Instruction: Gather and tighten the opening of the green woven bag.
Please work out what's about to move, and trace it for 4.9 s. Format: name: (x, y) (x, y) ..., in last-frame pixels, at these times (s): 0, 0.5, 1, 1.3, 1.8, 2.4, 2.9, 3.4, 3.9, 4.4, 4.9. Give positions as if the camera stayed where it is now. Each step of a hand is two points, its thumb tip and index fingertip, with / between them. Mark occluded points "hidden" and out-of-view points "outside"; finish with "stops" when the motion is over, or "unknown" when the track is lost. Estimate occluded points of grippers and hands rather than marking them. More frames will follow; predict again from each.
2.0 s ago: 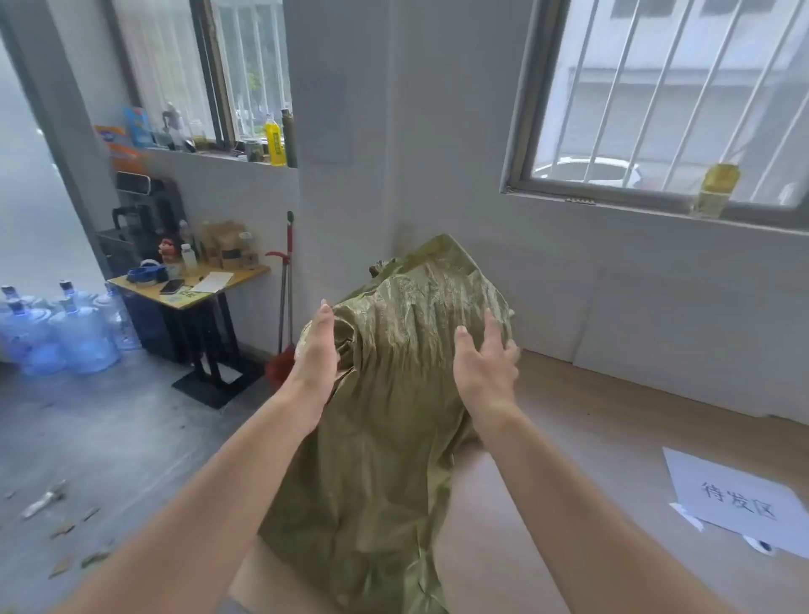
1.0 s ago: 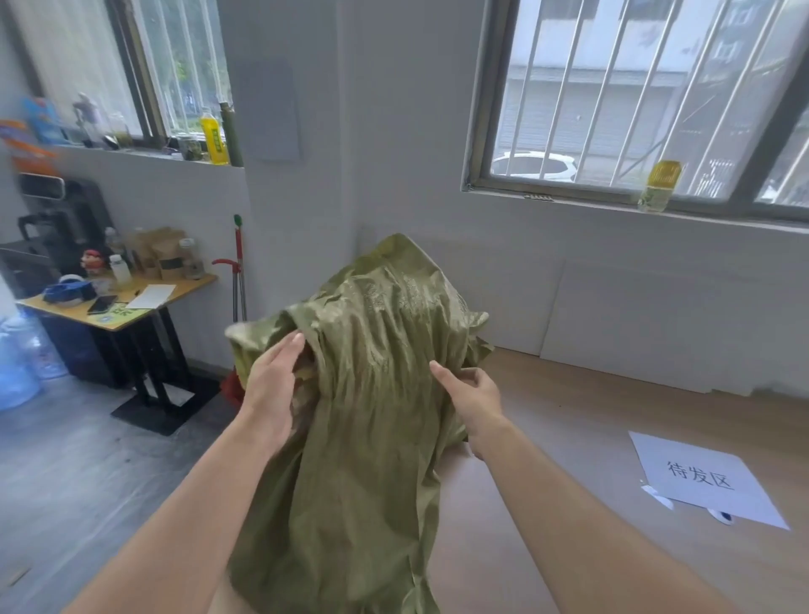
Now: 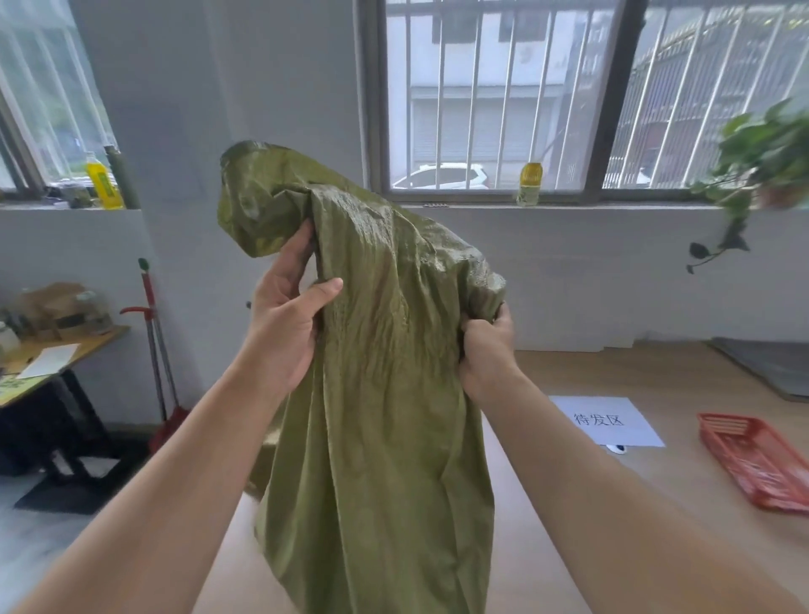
green woven bag: (386, 399) (591, 411) (704, 383) (716, 402) (729, 430) (733, 398) (747, 393) (742, 402) (739, 385) (733, 383) (781, 407)
left hand: (336, 287)/(314, 227) (523, 293)/(517, 230) (607, 273)/(620, 216) (602, 334)/(610, 301) (651, 320)/(657, 299) (645, 309)/(631, 280) (641, 290)/(629, 280) (617, 284)/(625, 312) (624, 329)/(601, 296) (643, 292)/(639, 286) (719, 306)/(710, 296)
right hand: (462, 336)/(470, 290) (651, 337)/(655, 294) (769, 319)/(773, 284) outside/(801, 310) (775, 364)/(742, 349) outside outside outside outside outside/(804, 287) outside/(808, 299)

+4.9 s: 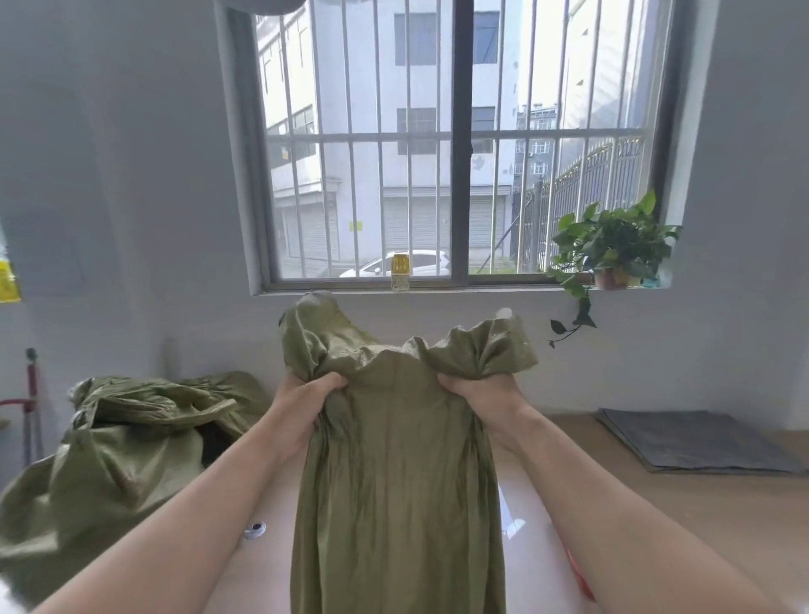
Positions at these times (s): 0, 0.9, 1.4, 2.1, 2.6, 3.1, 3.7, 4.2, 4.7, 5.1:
green woven bag: (399, 475) (400, 481) (397, 481) (394, 478) (391, 474) (406, 467) (411, 493) (432, 526) (452, 542) (466, 564)
left hand: (347, 382)/(349, 373) (339, 407)/(346, 371) (395, 386)/(395, 383) (383, 380)/(394, 369) (407, 415)/(419, 397) (434, 406)/(400, 354) (420, 410)/(420, 410) (454, 456)/(447, 458) (453, 460)/(451, 484) (451, 482)/(442, 504)
right hand: (435, 376)/(441, 373) (430, 363)/(430, 374) (426, 388)/(421, 384) (404, 375)/(399, 387) (369, 385)/(372, 388) (377, 348)/(393, 352) (361, 374)/(378, 372) (400, 382)/(403, 389) (411, 368)/(419, 375) (440, 376)/(457, 405)

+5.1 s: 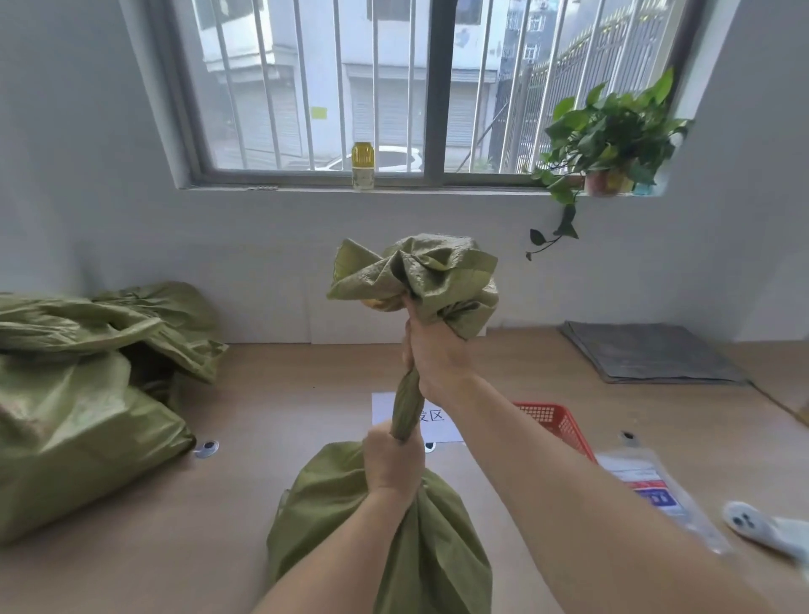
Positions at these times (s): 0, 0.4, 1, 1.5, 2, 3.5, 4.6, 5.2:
green woven bag: (423, 519) (448, 524) (436, 493) (490, 486) (541, 480) (544, 479) (494, 499) (398, 496)
white zip tie: hidden hidden hidden hidden hidden (697, 554) (478, 399) (398, 402)
left hand: (411, 420)/(399, 447) (428, 428)/(427, 455) (488, 440)/(495, 457) (602, 454)/(596, 468) (648, 475)/(630, 479) (642, 488)/(627, 491) (475, 392)/(484, 409) (391, 402)/(391, 418)
right hand: (401, 301)/(421, 339) (419, 304)/(443, 343) (517, 344)/(516, 350) (664, 455)/(652, 466) (685, 528)/(675, 530) (721, 583)/(706, 570) (484, 403)/(478, 409) (406, 407)/(406, 418)

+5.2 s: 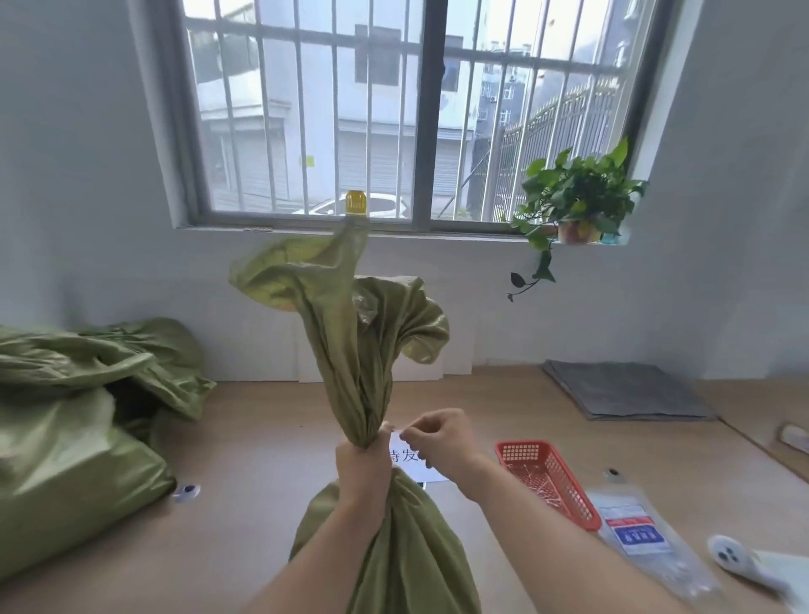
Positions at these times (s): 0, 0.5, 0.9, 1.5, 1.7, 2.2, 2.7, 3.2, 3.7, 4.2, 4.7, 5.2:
green woven bag: (398, 525) (405, 538) (403, 535) (410, 538) (412, 546) (402, 533) (387, 510) (386, 502) (387, 506) (388, 507) (389, 502) (390, 500)
white zip tie: (397, 430) (398, 433) (394, 445) (380, 431) (382, 422) (386, 424) (384, 415) (375, 411) (373, 413) (389, 418) stops
left hand: (390, 431)/(390, 447) (400, 444)/(399, 456) (385, 420)/(400, 445) (393, 443)/(406, 428) (384, 443)/(387, 423) (381, 429)/(378, 428) (382, 421)/(376, 417) (375, 417)/(376, 413) (378, 418)/(361, 413) (383, 427)/(389, 420) stops
right hand: (405, 435)/(405, 446) (411, 436)/(404, 443) (414, 450)/(391, 461) (382, 419)/(393, 429) (379, 415)/(396, 435) (400, 431)/(390, 426) (395, 415)/(391, 418) (383, 414)/(378, 413) (381, 409)/(380, 414) (398, 412)/(391, 416) (402, 413)/(393, 411) (392, 415)/(391, 414)

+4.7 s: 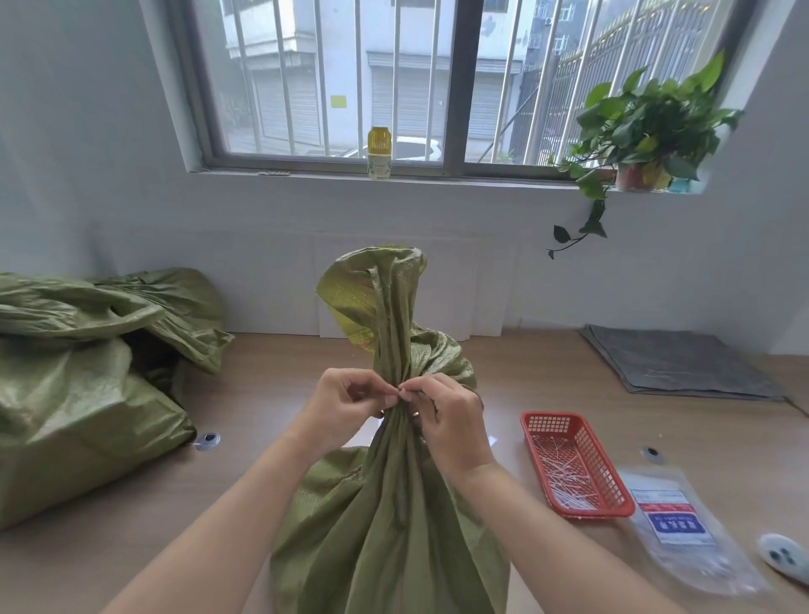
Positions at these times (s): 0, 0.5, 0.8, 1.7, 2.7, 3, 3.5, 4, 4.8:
green woven bag: (392, 494) (393, 493) (390, 495) (392, 490) (398, 492) (401, 497) (401, 499) (401, 516) (401, 516)
white zip tie: (398, 392) (394, 396) (397, 396) (399, 387) (395, 395) (391, 402) (392, 392) (388, 408) (388, 408)
left hand: (389, 401)/(396, 398) (392, 402)/(391, 399) (396, 403)/(399, 396) (387, 399)/(386, 397) (399, 400)/(383, 404) (394, 407)/(374, 415) (392, 392)/(389, 400) (374, 366)/(398, 354) (384, 443)/(405, 398)
right hand: (414, 392)/(403, 389) (401, 393)/(401, 393) (398, 393)/(403, 396) (421, 369)/(419, 379) (403, 381)/(406, 400) (396, 388)/(404, 407) (388, 382)/(399, 398) (466, 352)/(426, 366) (518, 433)/(454, 418)

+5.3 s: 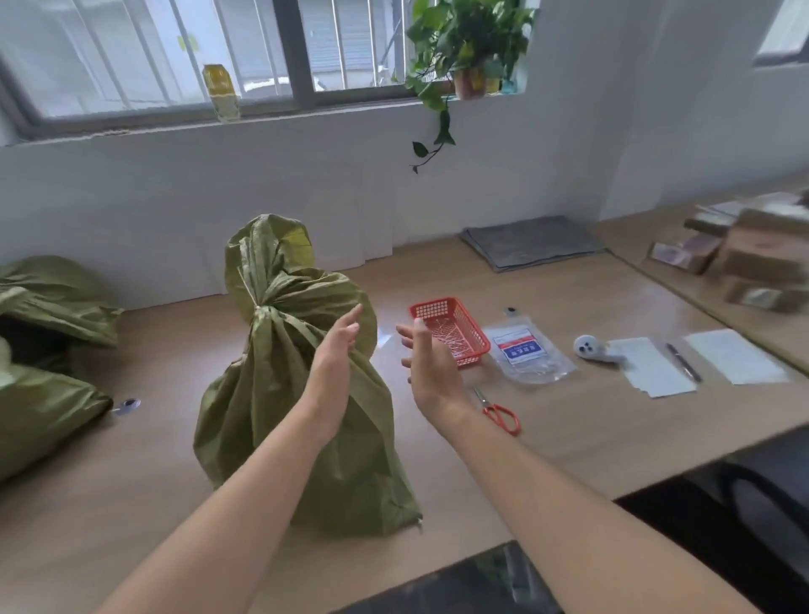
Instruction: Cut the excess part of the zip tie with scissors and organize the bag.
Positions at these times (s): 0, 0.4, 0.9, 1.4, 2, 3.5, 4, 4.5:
red-handled scissors: (496, 413) (496, 413) (496, 413) (496, 405) (497, 412) (432, 276) (294, 280) (305, 300)
left hand: (357, 326)/(368, 303) (467, 332)/(465, 317) (498, 347)/(486, 345) (481, 373)/(479, 374) (477, 364)/(476, 365) (377, 252)/(372, 239) (220, 274)/(241, 259) (237, 285)/(229, 275)
right hand: (420, 315)/(393, 323) (510, 322)/(480, 345) (508, 375)/(503, 377) (497, 412)/(497, 409) (497, 417)/(513, 416) (416, 277)/(417, 295) (283, 281)/(288, 302) (298, 293)/(304, 309)

